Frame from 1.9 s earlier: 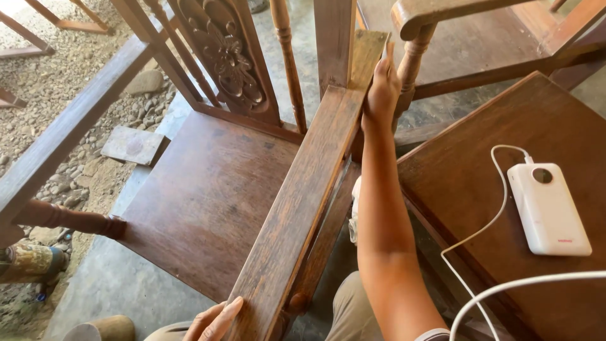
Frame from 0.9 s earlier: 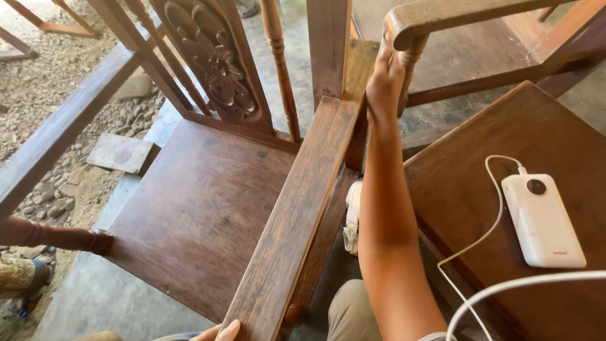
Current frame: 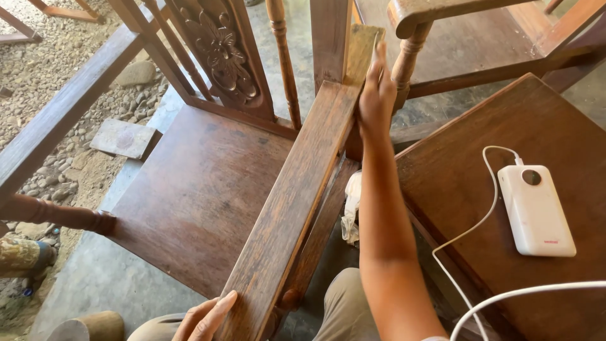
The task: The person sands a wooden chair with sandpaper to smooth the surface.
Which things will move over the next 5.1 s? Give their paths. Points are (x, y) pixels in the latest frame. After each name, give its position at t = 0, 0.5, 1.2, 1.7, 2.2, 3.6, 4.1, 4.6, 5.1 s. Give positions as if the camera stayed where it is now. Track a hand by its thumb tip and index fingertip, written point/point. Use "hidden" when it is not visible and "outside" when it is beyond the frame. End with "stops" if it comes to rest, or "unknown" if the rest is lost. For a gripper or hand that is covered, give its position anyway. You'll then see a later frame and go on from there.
folded piece of sandpaper: (377, 47) (350, 139) (350, 136) (352, 132) (343, 142) (297, 261) (287, 273) (290, 232) hidden
left hand: (232, 325)/(235, 300) (228, 338)/(239, 303) outside/(234, 289) outside/(234, 289) outside/(233, 288) (229, 326)/(219, 278) (216, 321)/(208, 275) (202, 317)/(196, 274) (205, 327)/(201, 279)
right hand: (378, 63)/(382, 44) (345, 162)/(352, 126) (342, 150)/(352, 121) (345, 150)/(352, 122) (339, 157)/(347, 127) (288, 276)/(302, 237) (280, 297)/(285, 260) (284, 259)/(292, 224) outside

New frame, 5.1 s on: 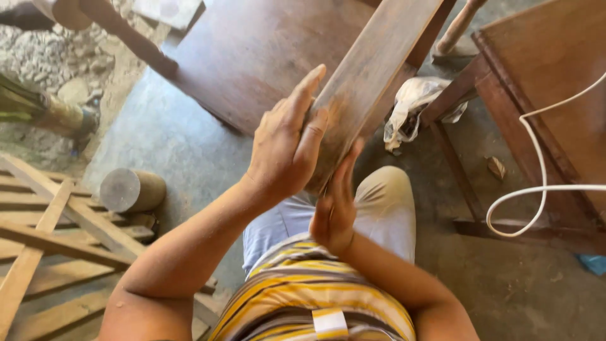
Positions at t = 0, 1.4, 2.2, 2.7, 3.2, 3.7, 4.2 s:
folded piece of sandpaper: hidden (320, 189) (395, 137) (400, 141) (368, 124) (433, 21) outside
left hand: (319, 118)/(319, 69) (315, 115)/(317, 75) (328, 110)/(313, 60) (329, 126)/(330, 98) (320, 117)/(321, 91) (324, 126)/(331, 95) (336, 124)/(343, 92)
right hand: (322, 199)/(341, 158) (317, 212)/(321, 185) (419, 143)/(411, 135) (400, 146)/(406, 152) (365, 134)/(379, 93) (418, 44)/(435, 5) outside

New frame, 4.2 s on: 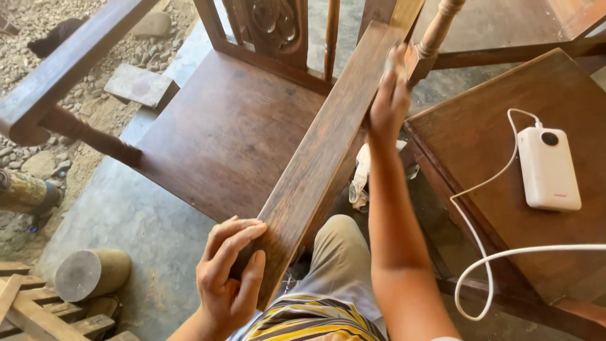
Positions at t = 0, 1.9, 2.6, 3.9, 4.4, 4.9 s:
folded piece of sandpaper: (394, 59) outside (395, 5) outside outside outside
left hand: (259, 258)/(262, 229) (238, 270)/(239, 258) (244, 265)/(246, 250) (248, 256)/(245, 232) (245, 255)/(245, 237) (246, 262)/(249, 247)
right hand: (388, 71)/(396, 47) outside outside/(384, 4) outside (397, 0)/(392, 15) outside

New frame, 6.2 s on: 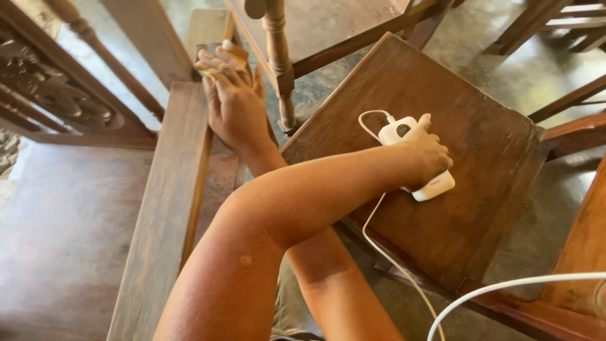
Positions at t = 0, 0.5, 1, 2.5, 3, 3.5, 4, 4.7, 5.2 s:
folded piece of sandpaper: (222, 61) (230, 56) (216, 58) (210, 44) (195, 73) (194, 48) (201, 9) outside outside
white power bank: (417, 159) (451, 117) (417, 103) stops
left hand: (412, 182)/(433, 169) (458, 143)/(483, 96) (198, 281)/(194, 216) outside/(130, 337) outside/(127, 337) outside/(125, 336) outside/(130, 336) outside/(132, 336) outside/(134, 333)
right hand: (207, 81)/(201, 73) (213, 79)/(206, 63) (212, 77)/(207, 74) (205, 60)/(205, 59) (190, 88)/(184, 76) (193, 59)/(190, 54) (201, 19)/(201, 11) outside/(207, 2) (202, 1)/outside

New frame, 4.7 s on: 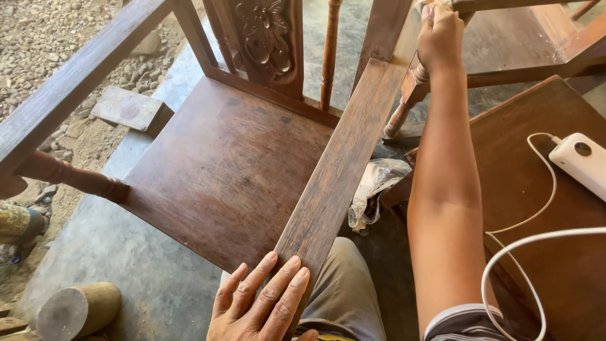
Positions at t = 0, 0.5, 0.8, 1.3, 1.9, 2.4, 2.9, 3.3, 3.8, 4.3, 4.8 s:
folded piece of sandpaper: (432, 8) (431, 5) (412, 25) (399, 110) (428, 39) (419, 59) (412, 86) (384, 150) (335, 240) (282, 259) (334, 171)
left hand: (325, 327)/(307, 274) (329, 327)/(311, 272) (334, 327)/(312, 273) (329, 329)/(312, 273) (329, 328)/(312, 271) (326, 320)/(317, 264) (303, 311)/(304, 255) (251, 316)/(251, 265) (261, 298)/(250, 244) (236, 323)/(219, 259) (226, 317)/(205, 268)
right hand: (430, 8)/(422, 14) (425, 12)/(424, 1) (403, 23)/(400, 18) (400, 125)/(392, 106) (425, 51)/(428, 32) (413, 81)/(403, 66) (405, 106)/(398, 84) (370, 181)/(356, 171) (315, 274)/(325, 249) (282, 292)/(268, 277) (325, 198)/(316, 200)

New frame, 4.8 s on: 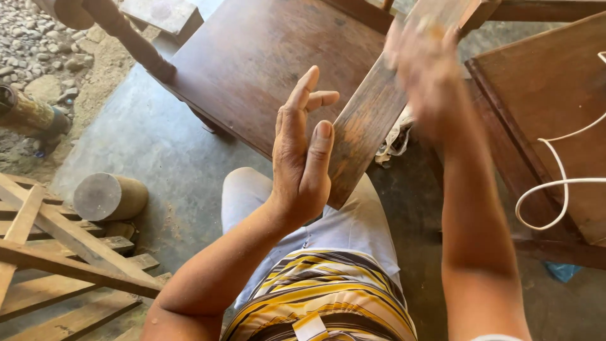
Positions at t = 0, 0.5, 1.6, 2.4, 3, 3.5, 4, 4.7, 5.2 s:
folded piece of sandpaper: (421, 34) (412, 64) (341, 194) (352, 180) (361, 165) (382, 146) (401, 129) hidden hidden
left hand: (326, 127)/(311, 75) (322, 122)/(318, 79) (325, 129)/(315, 83) (329, 142)/(314, 98) (332, 146)/(329, 108) (328, 143)/(320, 101) (305, 120)/(320, 114) (303, 136)/(320, 88) (339, 160)/(328, 118)
right hand: (403, 68)/(392, 71) (409, 85)/(396, 85) (337, 190)/(346, 167) (345, 177)/(347, 159) (354, 171)/(349, 154) (373, 145)/(361, 143) (398, 134)/(391, 130) (366, 142)/(357, 152) (356, 151)/(352, 160)

